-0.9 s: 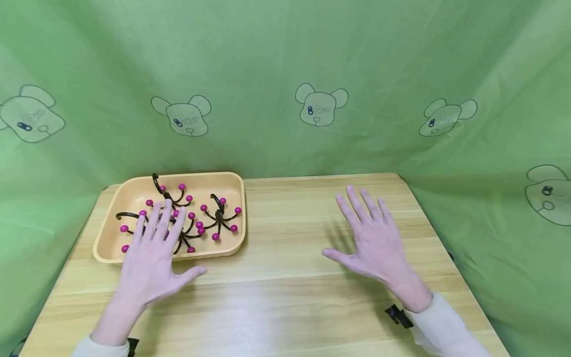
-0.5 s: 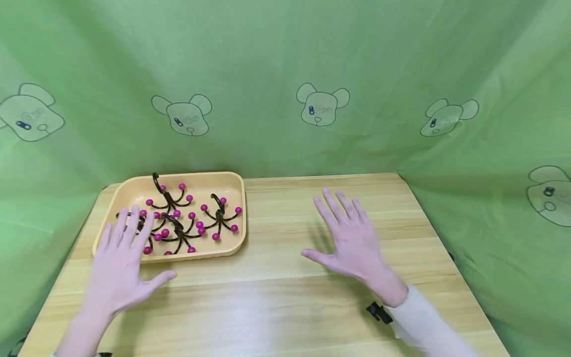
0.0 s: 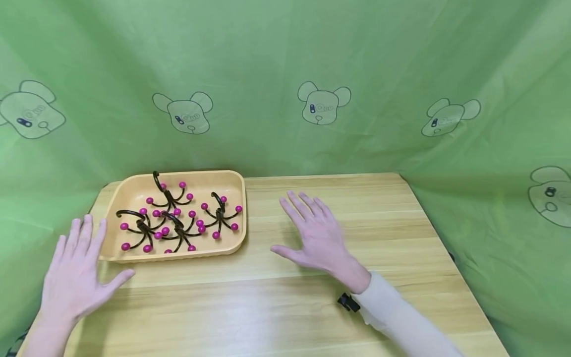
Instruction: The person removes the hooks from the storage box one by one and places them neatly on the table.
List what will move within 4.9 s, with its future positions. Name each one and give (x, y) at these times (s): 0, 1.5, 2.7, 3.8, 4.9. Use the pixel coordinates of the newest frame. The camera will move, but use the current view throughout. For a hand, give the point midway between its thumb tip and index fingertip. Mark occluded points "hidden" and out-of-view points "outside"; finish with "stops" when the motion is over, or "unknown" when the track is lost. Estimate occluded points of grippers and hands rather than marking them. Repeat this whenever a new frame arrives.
black hook with pink ball tips: (219, 216) (219, 216) (219, 215) (219, 217) (223, 203)
right hand: (292, 221) (242, 207) (236, 200) (232, 203) (235, 188)

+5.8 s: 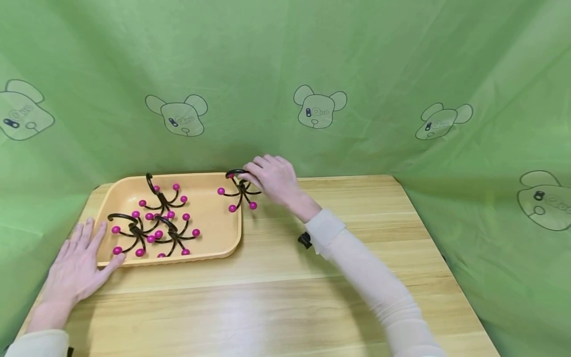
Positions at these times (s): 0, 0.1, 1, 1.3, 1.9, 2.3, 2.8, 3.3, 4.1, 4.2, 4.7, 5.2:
black hook with pink ball tips: (242, 189) (246, 189) (265, 190) stops
right hand: (257, 173) (262, 172) (279, 175) (278, 176) (279, 175) (279, 173) (265, 177) (242, 194) (200, 218) (196, 219) (184, 226) (183, 223)

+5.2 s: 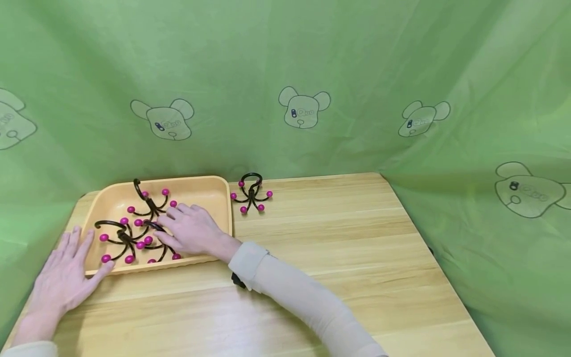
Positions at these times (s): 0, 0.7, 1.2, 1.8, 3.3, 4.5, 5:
black hook with pink ball tips: (163, 240) (164, 242) (169, 239) (168, 231) (227, 220) (283, 207) (296, 200)
right hand: (172, 226) (175, 229) (178, 225) (180, 219) (250, 209) (307, 192) (321, 185)

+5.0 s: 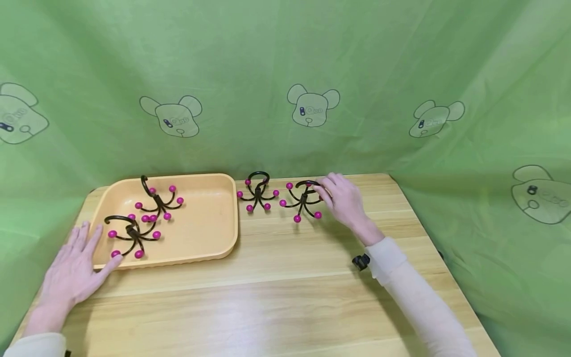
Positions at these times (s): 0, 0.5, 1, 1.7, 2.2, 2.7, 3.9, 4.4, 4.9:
right hand: (328, 185) (332, 178) (327, 175) (330, 174) (329, 173) (324, 170) (262, 192) (222, 210) (188, 219)

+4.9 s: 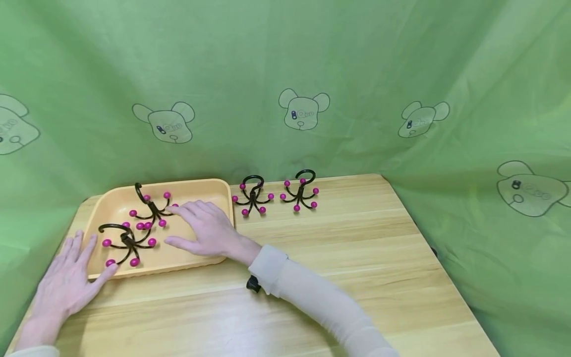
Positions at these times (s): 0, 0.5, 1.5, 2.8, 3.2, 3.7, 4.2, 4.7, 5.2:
black hook with pink ball tips: (128, 241) (128, 241) (128, 241) (132, 243) (142, 240) (150, 237) (153, 234) (163, 233) (173, 228)
right hand: (183, 223) (159, 227) (138, 231) (138, 234) (148, 227) (156, 228) (160, 226) (173, 227) (183, 220)

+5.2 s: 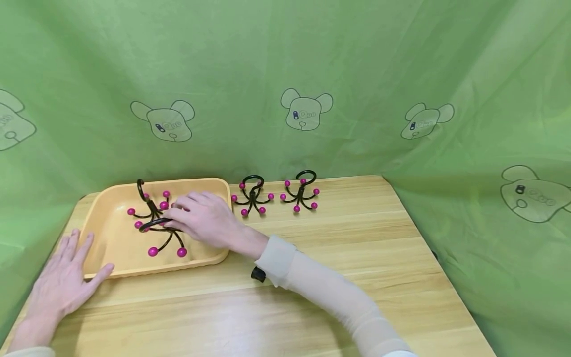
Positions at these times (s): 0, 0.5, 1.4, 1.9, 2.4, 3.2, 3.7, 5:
black hook with pink ball tips: (171, 229) (191, 220) (243, 215) (255, 226) (256, 234) stops
right hand: (182, 220) (206, 211) (264, 208) (275, 217) (276, 224) (277, 222) (280, 220) (258, 212)

